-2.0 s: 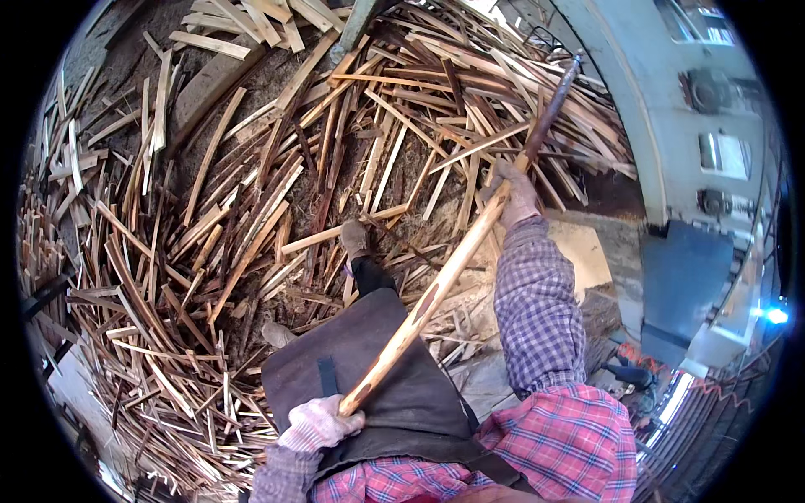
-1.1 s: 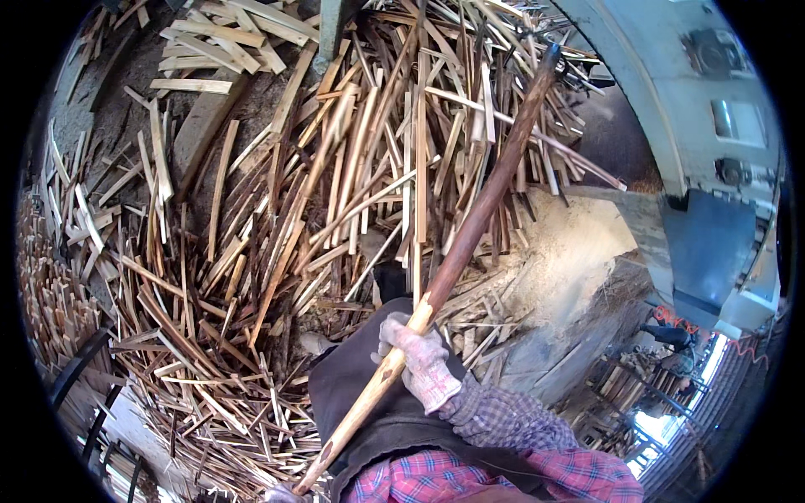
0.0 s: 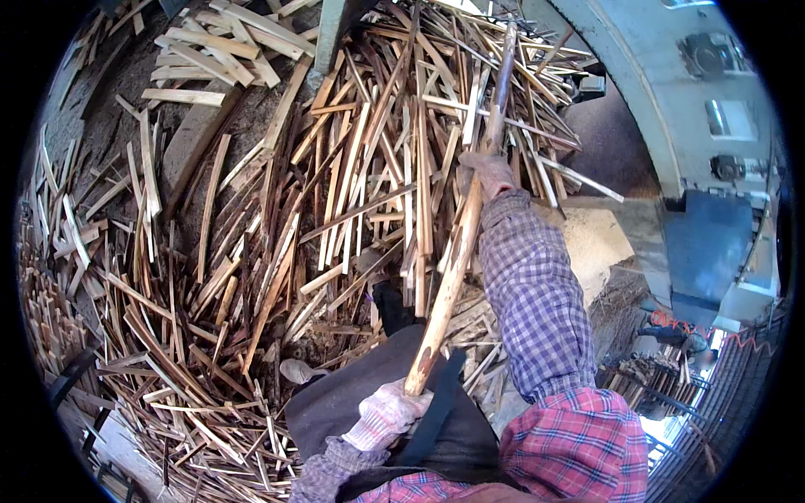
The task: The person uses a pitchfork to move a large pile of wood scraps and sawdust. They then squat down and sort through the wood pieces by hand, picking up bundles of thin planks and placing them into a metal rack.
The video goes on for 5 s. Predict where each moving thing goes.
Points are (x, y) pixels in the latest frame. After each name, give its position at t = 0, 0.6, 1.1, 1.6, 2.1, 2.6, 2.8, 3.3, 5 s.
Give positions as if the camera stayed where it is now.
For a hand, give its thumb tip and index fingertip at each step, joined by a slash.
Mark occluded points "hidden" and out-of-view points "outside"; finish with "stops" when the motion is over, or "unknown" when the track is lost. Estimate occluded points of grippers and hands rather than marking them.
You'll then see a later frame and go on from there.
long wooden-handled pitchfork: (470, 216) (460, 261) (458, 232) (392, 368) (415, 335) (457, 193) (446, 198) (458, 308) (327, 427)
left hand: (434, 392)/(423, 395) (360, 493)/(341, 484) (386, 444)/(371, 444) outside outside (425, 374)/(420, 372) (427, 384)/(431, 387) (430, 485)/(426, 482) outside
right hand: (463, 157)/(466, 158) (427, 269)/(428, 272) (464, 166)/(460, 171) (397, 325)/(398, 316) (356, 393)/(362, 380) (440, 132)/(442, 140) (426, 144)/(426, 155) (443, 225)/(438, 234) (344, 327)/(348, 338)

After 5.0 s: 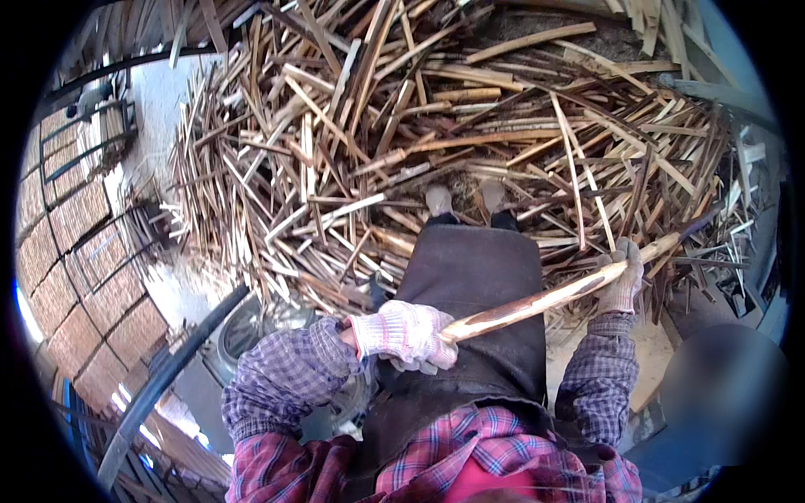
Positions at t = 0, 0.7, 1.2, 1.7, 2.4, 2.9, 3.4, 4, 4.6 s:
long wooden-handled pitchfork: (591, 282) (580, 288) (467, 309) (554, 272) (454, 316) (517, 283) (448, 301) (426, 275) (350, 285)
left hand: (457, 362)/(445, 354) (447, 329)/(439, 325) (338, 333)/(332, 330) (396, 322)/(382, 303) (266, 345)/(258, 329) (314, 330)/(300, 313) (294, 337)/(287, 322) (240, 314)/(234, 302) (248, 310)/(248, 294)
right hand: (636, 241)/(631, 248) (642, 245)/(628, 238) (555, 272)/(554, 264) (572, 252)/(564, 250) (448, 300)/(440, 297) (554, 259)/(545, 259) (525, 264)/(522, 266) (361, 266)/(371, 266) (384, 264)/(387, 268)

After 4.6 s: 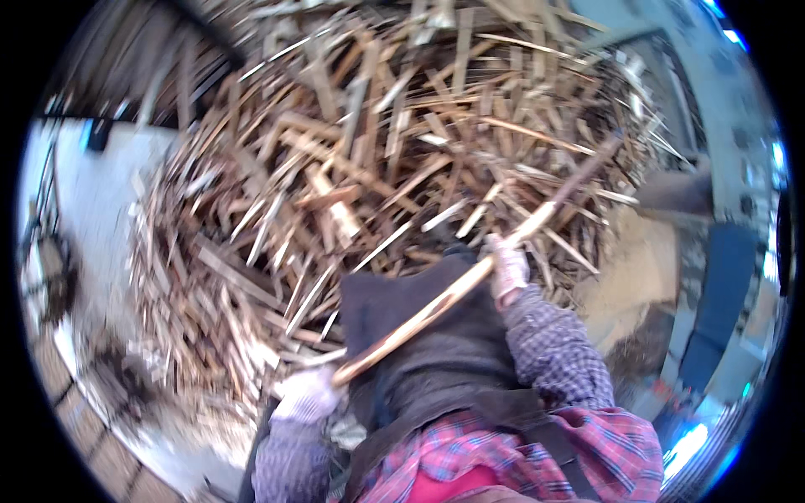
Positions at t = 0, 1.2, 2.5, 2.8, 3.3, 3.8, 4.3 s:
long wooden-handled pitchfork: (483, 268) (497, 302) (337, 299) (389, 266) (452, 254) (568, 175) (557, 189)
left hand: (349, 386)/(336, 369) (379, 416)/(364, 413) (158, 386)/(152, 370) (162, 363)/(162, 351) (182, 332)/(179, 327) (483, 251)/(484, 244) (489, 268)/(480, 273)
right hand: (498, 237)/(498, 243) (523, 249)/(519, 258) (260, 302)/(263, 303) (322, 266)/(321, 266) (420, 248)/(404, 249) (541, 172)/(540, 181) (507, 212)/(505, 214)

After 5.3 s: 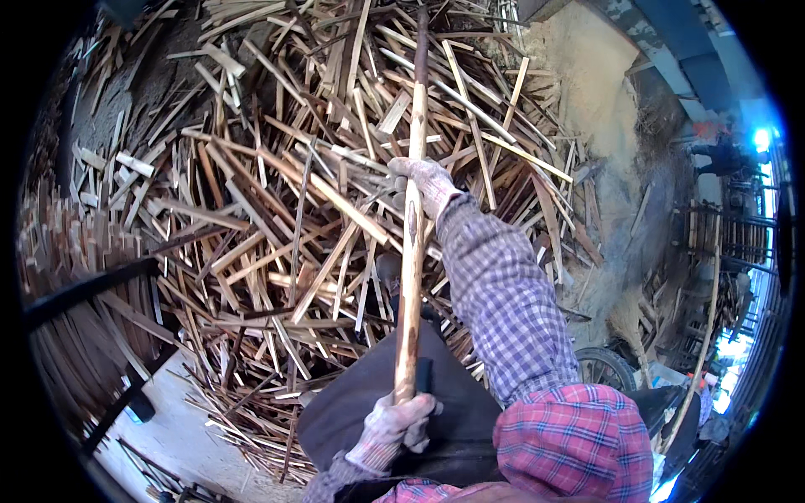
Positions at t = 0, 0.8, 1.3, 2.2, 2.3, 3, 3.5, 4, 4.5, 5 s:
long wooden-handled pitchfork: (415, 182) (336, 236) (356, 252) (332, 241) (336, 233) (494, 135) (485, 270) (471, 228) (471, 304) (447, 325)
left hand: (429, 401)/(434, 410) outside (393, 470)/(368, 471) (323, 469)/(314, 466) (320, 465)/(309, 462) (456, 282)/(424, 276) (393, 478)/(353, 455) (333, 464)/(326, 449) outside (286, 499)/(272, 495)
right hand: (399, 160)/(401, 170) (305, 287)/(320, 284) (336, 185)/(338, 195) (301, 252)/(303, 260) (302, 243)/(304, 250) (468, 144)/(467, 151) (432, 299)/(434, 308) (460, 211)/(452, 220) (479, 244)/(474, 249) (458, 285)/(454, 292)

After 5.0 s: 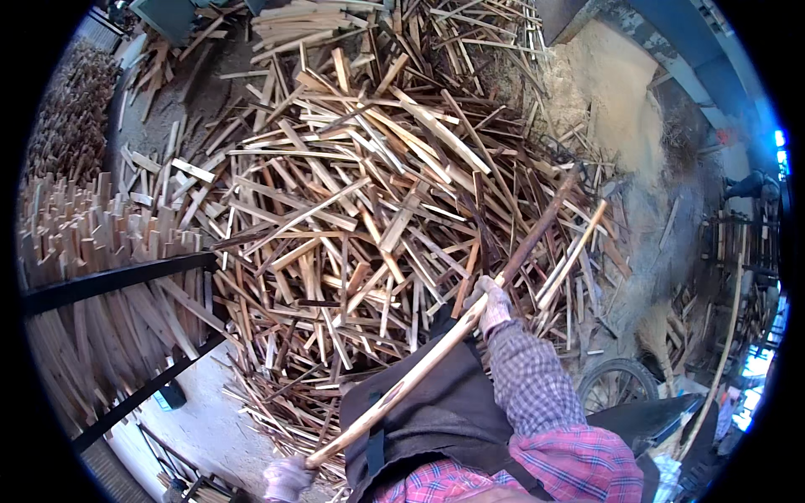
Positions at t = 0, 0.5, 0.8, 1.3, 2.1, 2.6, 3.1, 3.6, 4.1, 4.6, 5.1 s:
long wooden-handled pitchfork: (475, 312) (505, 273) (495, 272) (301, 452) (284, 485) (297, 498) (314, 490) outside outside outside outside
left hand: (316, 470)/(303, 466) (375, 453)/(362, 451) (358, 446)/(349, 441) outside outside outside outside outside outside outside outside
right hand: (485, 280)/(482, 287) (508, 244)/(505, 252) (486, 241)/(485, 251) (283, 445)/(285, 445) (306, 397)/(309, 398) (308, 396)/(311, 403) (314, 389)/(318, 399) (272, 436)/(279, 441) outside outside outside

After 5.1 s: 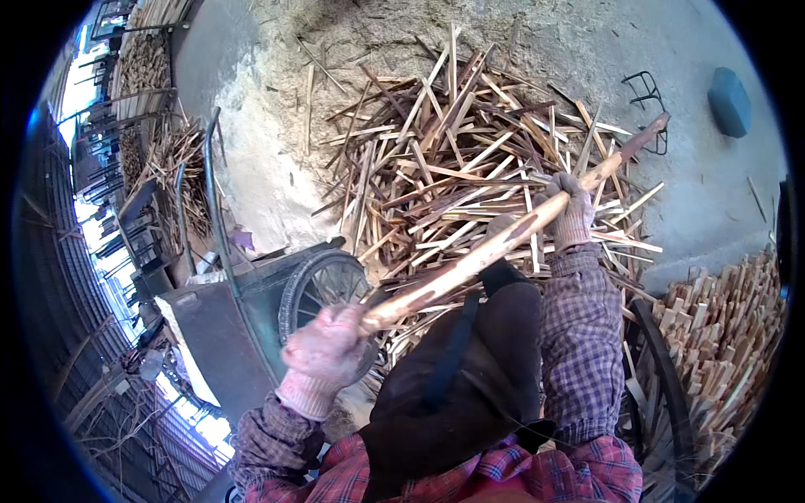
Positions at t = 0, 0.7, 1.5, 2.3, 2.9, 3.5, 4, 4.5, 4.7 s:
long wooden-handled pitchfork: (531, 223) (551, 237) (445, 178) (258, 99) (232, 56) (248, 32) (153, 87) (146, 107) (155, 98)
left hand: (365, 336)/(363, 310) (402, 363)/(391, 342) (301, 259)/(302, 245) (187, 188)/(183, 181) (162, 121)/(162, 119) (168, 76)/(167, 76) (114, 139)/(111, 137) (119, 198)/(115, 199) (126, 195)/(122, 199)
right hand: (568, 179)/(561, 178) (587, 179)/(580, 185) (456, 166)/(451, 170) (313, 77)/(316, 80) (296, 30)/(290, 41) (345, 8)/(334, 11) (206, 45)/(199, 51) (178, 86)/(174, 89) (177, 86)/(174, 87)

